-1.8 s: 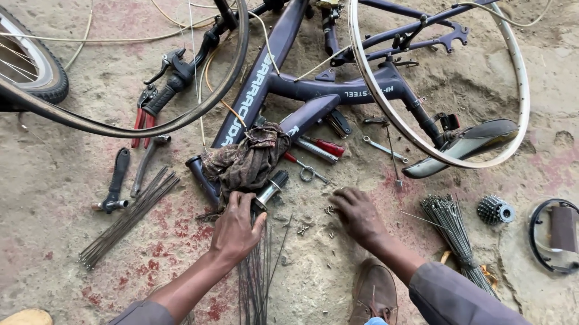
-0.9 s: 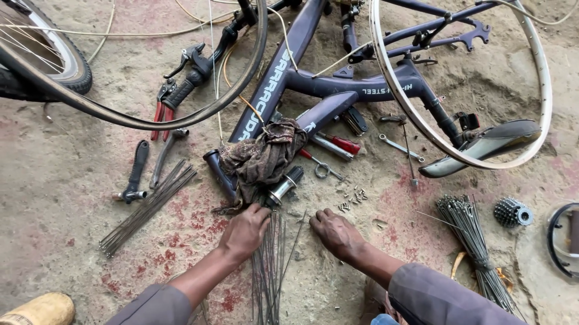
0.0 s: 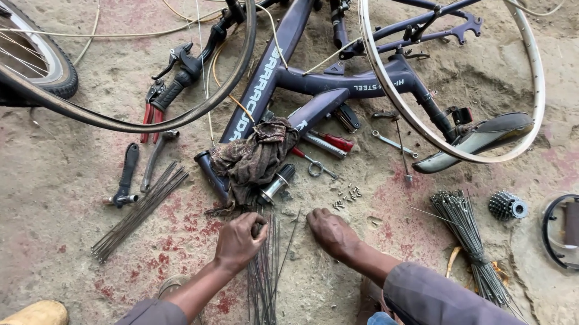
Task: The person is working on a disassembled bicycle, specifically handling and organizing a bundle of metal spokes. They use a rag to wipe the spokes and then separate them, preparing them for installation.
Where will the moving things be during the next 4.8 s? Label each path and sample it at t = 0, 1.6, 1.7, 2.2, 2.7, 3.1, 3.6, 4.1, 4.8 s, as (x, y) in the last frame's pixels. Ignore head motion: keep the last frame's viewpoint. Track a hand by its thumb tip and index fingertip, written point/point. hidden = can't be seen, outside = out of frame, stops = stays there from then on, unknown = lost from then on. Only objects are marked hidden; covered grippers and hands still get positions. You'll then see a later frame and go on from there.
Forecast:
left hand: (261, 226)/(263, 223) (277, 244)/(277, 243) (279, 244)/(279, 245) (300, 247)/(300, 250) (289, 248)/(290, 249) (294, 252)/(293, 256) (292, 253)/(292, 257) stops
right hand: (318, 228)/(316, 217) (332, 219)/(322, 214) (335, 207)/(334, 202) (302, 249)/(307, 248) (342, 229)/(338, 228) (340, 236)/(342, 238) (344, 226)/(344, 227) (374, 229)/(380, 226) (340, 251)/(342, 252)

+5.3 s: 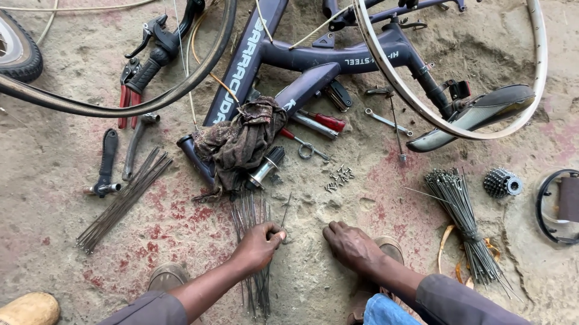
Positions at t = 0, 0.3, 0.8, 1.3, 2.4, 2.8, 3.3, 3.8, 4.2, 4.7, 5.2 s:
pile of small spoke nipples: (339, 178) (339, 178) (339, 178) (339, 178) (339, 178) (342, 173) (346, 167) (348, 168) hidden hidden hidden
left hand: (283, 236)/(283, 241) (283, 237)/(283, 242) (282, 237)/(282, 243) (282, 239)/(282, 244) (278, 237)/(279, 241) (277, 249)/(277, 251) (275, 250)/(275, 255) (273, 246)/(274, 251) (275, 246)/(275, 250) (275, 247)/(275, 251) (267, 227)/(266, 231)
right hand: (334, 239)/(331, 236) (338, 214)/(340, 214) (339, 280)/(321, 271) (337, 275)/(328, 277) (370, 196)/(371, 194) (337, 186)/(321, 160) (329, 207)/(318, 178) (331, 228)/(329, 186) (335, 209)/(339, 168) (335, 179)/(338, 158) (340, 171)/(341, 163)

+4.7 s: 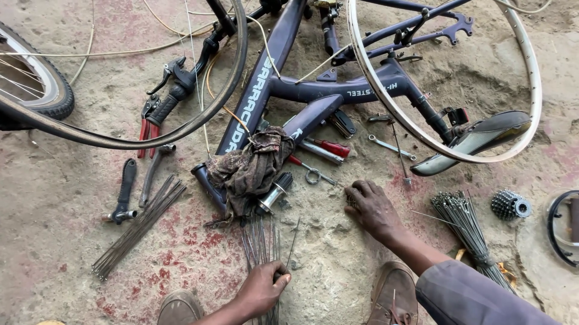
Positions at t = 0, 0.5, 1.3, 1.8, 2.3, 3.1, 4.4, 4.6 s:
loose bunch of thin spokes: (262, 269) (262, 269) (262, 269) (262, 269) (250, 278) (269, 283) (281, 288) (285, 283)
left hand: (287, 279)/(287, 283) (278, 258)/(278, 262) (228, 172)/(214, 163) (237, 227)/(227, 215) (256, 265)/(246, 248) (279, 264)/(284, 246) (285, 287)/(284, 284) (292, 292)/(286, 291)
right hand: (344, 207)/(346, 186) (348, 200)/(349, 192) (338, 208)/(336, 195) (345, 213)/(345, 186) (306, 248)/(302, 238) (302, 260)/(286, 249) (308, 252)/(314, 247) (309, 254)/(313, 253)

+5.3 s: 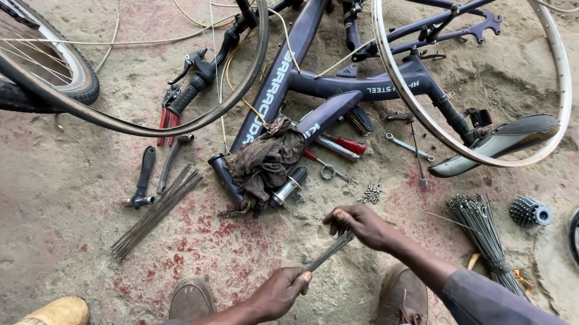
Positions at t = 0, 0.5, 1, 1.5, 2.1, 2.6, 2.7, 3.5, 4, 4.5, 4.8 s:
loose bunch of thin spokes: (309, 268) (307, 265) (337, 236) (341, 230) (327, 239) (339, 247) (337, 248) (346, 252) stops
thick banded bundle of silver spokes: (491, 253) (491, 253) (491, 253) (491, 253) (491, 253) (491, 253) (491, 253) (491, 253) (491, 253) (491, 253) (503, 255)
left hand: (309, 274)/(303, 293) (312, 257)/(309, 280) (275, 254)/(312, 283) (269, 231)/(314, 247) (318, 268)/(319, 285) (317, 281)/(315, 289) (320, 284)/(318, 291) (312, 291)/(309, 292) stops
right hand: (333, 215)/(326, 228) (338, 209)/(320, 212) (370, 179)/(360, 197) (341, 206)/(343, 231) (331, 223)/(320, 230) (336, 236)/(334, 248) (332, 238)/(332, 248) (340, 244)/(342, 255) (340, 239)/(350, 257) (415, 204)/(418, 210) (471, 225)/(513, 217)

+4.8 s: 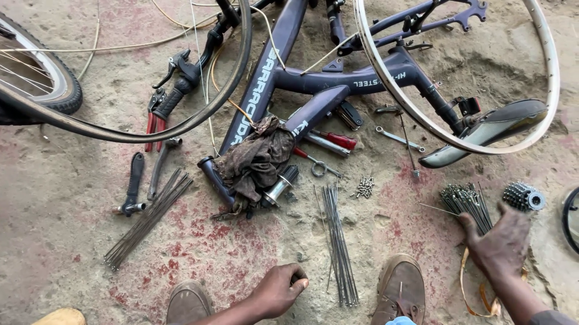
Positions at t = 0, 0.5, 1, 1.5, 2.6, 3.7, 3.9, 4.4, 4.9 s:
thick banded bundle of silver spokes: (489, 242) (479, 255) (406, 263) (383, 261) (353, 261) (249, 234) (242, 227) (240, 225) (242, 220)
left hand: (304, 284)/(303, 286) (304, 281)/(304, 284) (308, 261)/(313, 262) (309, 255)/(312, 253) (326, 292)/(327, 273) (197, 208)/(237, 207) (179, 203)/(228, 203) (178, 202)/(226, 203) (218, 207)/(230, 201)
right hand: (460, 213)/(501, 203) (458, 247)/(469, 217) (388, 274)/(377, 236) (367, 275)/(353, 236) (329, 265)/(323, 230) (340, 268)/(336, 243) (344, 256)/(334, 248) (343, 251)/(338, 249) (340, 254)/(339, 256)

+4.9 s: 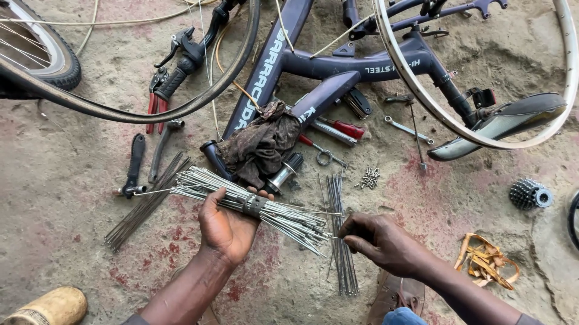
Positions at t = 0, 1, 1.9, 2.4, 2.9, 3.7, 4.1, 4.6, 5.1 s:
thick banded bundle of silver spokes: (248, 204) (249, 208) (249, 210) (248, 210) (238, 207) (237, 212) (237, 214) (239, 216) (166, 193)
left hand: (222, 189)/(235, 185) (226, 191)/(240, 188) (222, 192)/(238, 190) (218, 191)/(236, 188) (199, 186)/(224, 187) (194, 187)/(223, 187) (192, 188)/(224, 188) (186, 187)/(225, 191) (99, 179)/(147, 168)
right hand: (345, 242)/(344, 245) (338, 230)/(347, 246) (341, 241)/(348, 243) (337, 251)/(346, 251) (324, 250)/(329, 249) (325, 258)/(318, 254) (313, 267)/(314, 262) (311, 271)/(320, 269) (353, 280)/(359, 280)

